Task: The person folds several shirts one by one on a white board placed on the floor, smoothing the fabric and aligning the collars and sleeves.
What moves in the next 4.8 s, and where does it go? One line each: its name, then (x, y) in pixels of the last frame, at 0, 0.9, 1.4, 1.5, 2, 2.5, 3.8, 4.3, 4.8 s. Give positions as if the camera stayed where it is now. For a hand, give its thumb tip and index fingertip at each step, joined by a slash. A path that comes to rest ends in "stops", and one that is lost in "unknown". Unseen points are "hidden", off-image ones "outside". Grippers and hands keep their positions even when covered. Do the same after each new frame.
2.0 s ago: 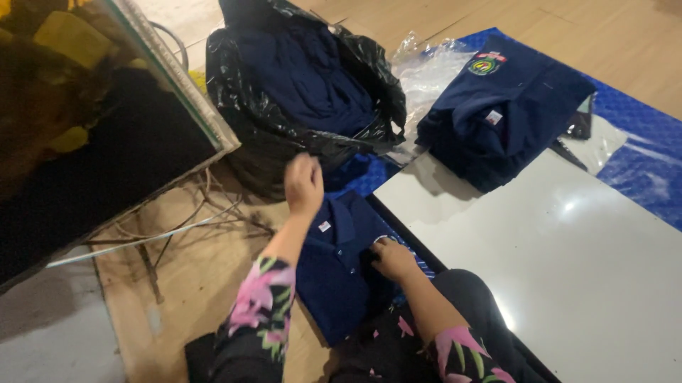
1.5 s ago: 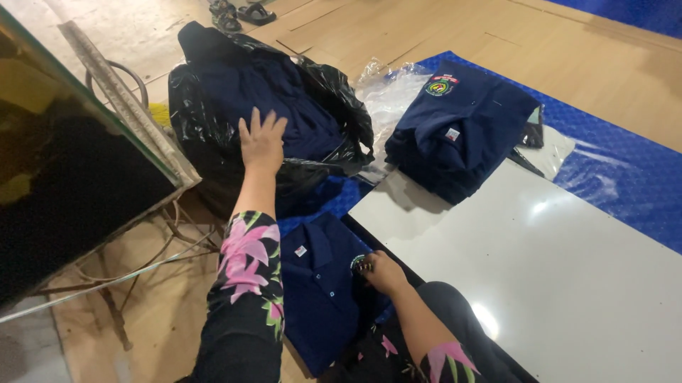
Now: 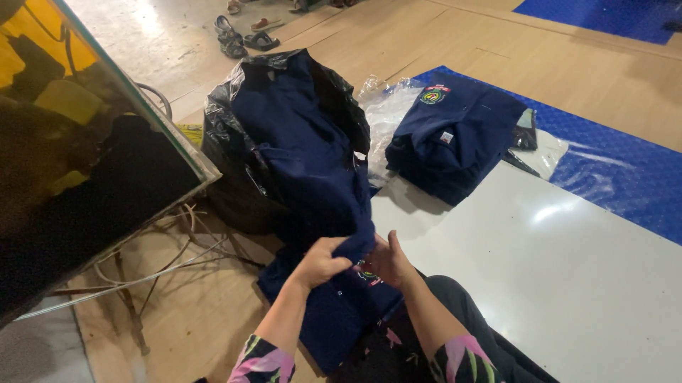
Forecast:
navy polo shirt with chest emblem: (320, 176) (396, 208) (565, 292) (543, 286) (526, 281) (557, 280) (532, 274) (564, 258) (538, 253)
left hand: (356, 261)/(364, 251) (471, 268)/(462, 242) (529, 297)/(525, 301) (496, 295)/(490, 295) (489, 294)/(488, 286) (447, 230)/(458, 227) (475, 274)/(462, 263) (528, 176)/(520, 161) (482, 276)/(483, 267)
right hand: (397, 229)/(358, 228) (511, 237)/(524, 230) (660, 377)/(669, 371) outside (563, 338)/(568, 333) outside (642, 350)/(640, 358) (665, 351)/(668, 333) (600, 347)/(612, 332)

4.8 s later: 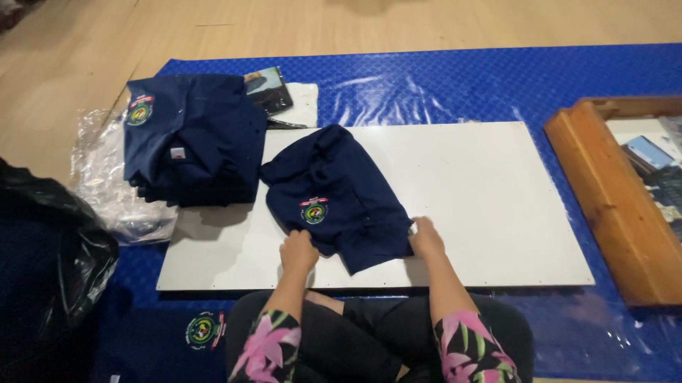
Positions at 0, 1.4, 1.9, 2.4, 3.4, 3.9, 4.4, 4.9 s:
navy polo shirt with chest emblem: (336, 197) (317, 217) (340, 234) (352, 138) (361, 192) (357, 192) (361, 186) (361, 185)
left hand: (310, 247)/(308, 238) (258, 242)/(258, 241) (261, 243)/(261, 234) (265, 107)/(246, 85) (328, 277)/(324, 258) (323, 257)/(321, 255) (297, 232)/(298, 231) (288, 231)/(290, 225)
right hand: (411, 234)/(412, 218) (370, 255)/(368, 245) (433, 287)/(437, 274) (481, 112)/(497, 95) (355, 279)/(350, 267) (358, 269)/(349, 259) (391, 225)/(390, 219) (417, 225)/(419, 218)

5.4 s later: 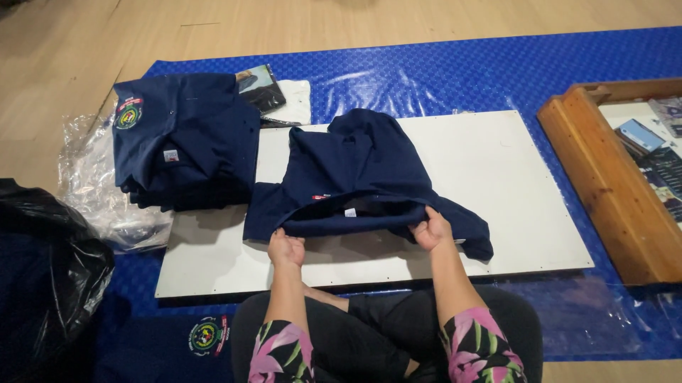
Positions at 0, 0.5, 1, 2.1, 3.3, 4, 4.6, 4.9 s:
navy polo shirt with chest emblem: (360, 176) (364, 189) (366, 176) (367, 187) stops
left hand: (278, 228)/(279, 222) (324, 228)/(322, 234) (359, 246)/(360, 248) (364, 269)/(361, 270) (406, 294)/(393, 287) (360, 247)/(362, 245) (352, 232)/(354, 229) (357, 232)/(354, 231)
right hand: (423, 202)/(421, 203) (390, 224)/(390, 230) (379, 242)/(381, 238) (385, 265)/(388, 268) (381, 264)/(376, 254) (370, 256)/(364, 255) (365, 235)/(365, 230) (364, 234)/(365, 230)

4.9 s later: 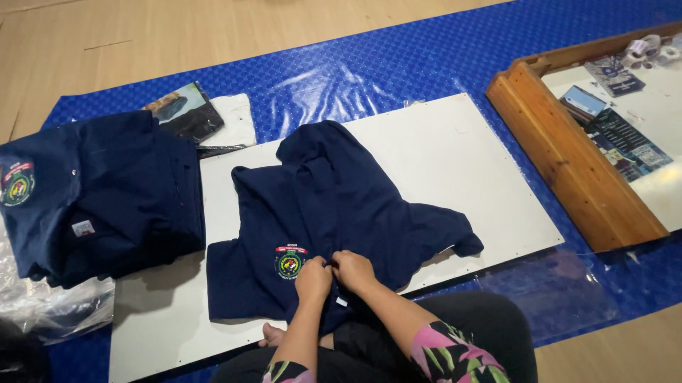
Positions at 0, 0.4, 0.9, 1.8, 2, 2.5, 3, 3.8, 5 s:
right hand: (335, 269)/(336, 264) (336, 266)/(338, 266) (335, 265)/(337, 266) (336, 263)/(333, 257) (338, 262)/(334, 256) (334, 261)/(337, 254) (333, 260)/(336, 250) (338, 256)/(342, 248) (339, 252)/(337, 246)

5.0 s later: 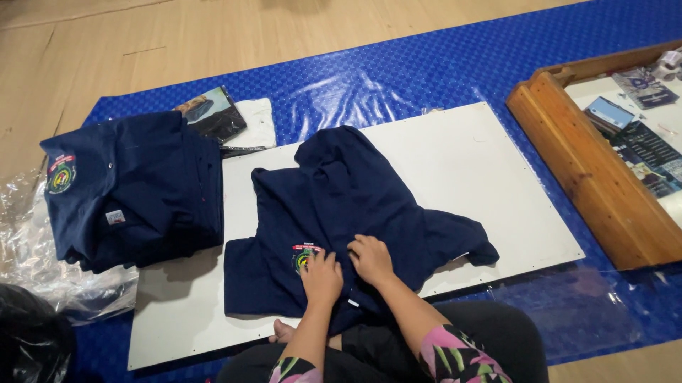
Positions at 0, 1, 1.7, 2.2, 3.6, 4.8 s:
navy polo shirt with chest emblem: (343, 218) (336, 206) (334, 208) (333, 208) (333, 210) (338, 214)
left hand: (338, 263)/(334, 254) (295, 243)/(291, 236) (349, 299)/(355, 284) (331, 284)/(332, 279) (379, 304)/(376, 288) (289, 270)/(293, 261)
right hand: (349, 252)/(348, 247) (375, 229)/(371, 218) (380, 260)/(380, 252) (384, 273)/(384, 268) (401, 253)/(396, 243) (331, 322)/(324, 293)

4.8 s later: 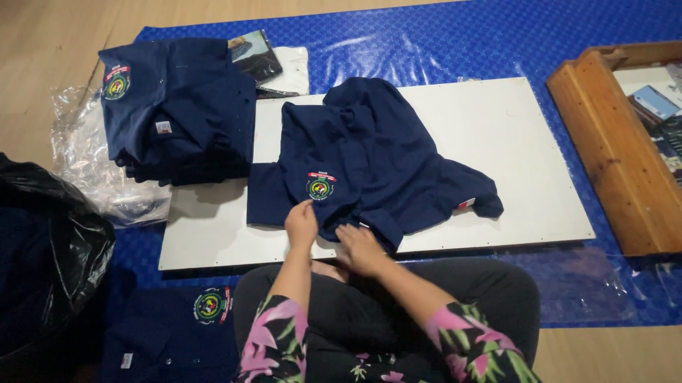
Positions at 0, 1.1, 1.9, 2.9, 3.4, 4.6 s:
left hand: (307, 207)/(311, 200) (343, 225)/(344, 220) (346, 221)/(343, 216) (348, 217)/(350, 214) (354, 217)/(354, 215) (354, 223)/(353, 218)
right hand: (339, 258)/(336, 232) (360, 233)/(355, 226) (350, 229)/(351, 225) (354, 218)/(356, 223) (358, 219)/(357, 221) (361, 219)/(366, 212)

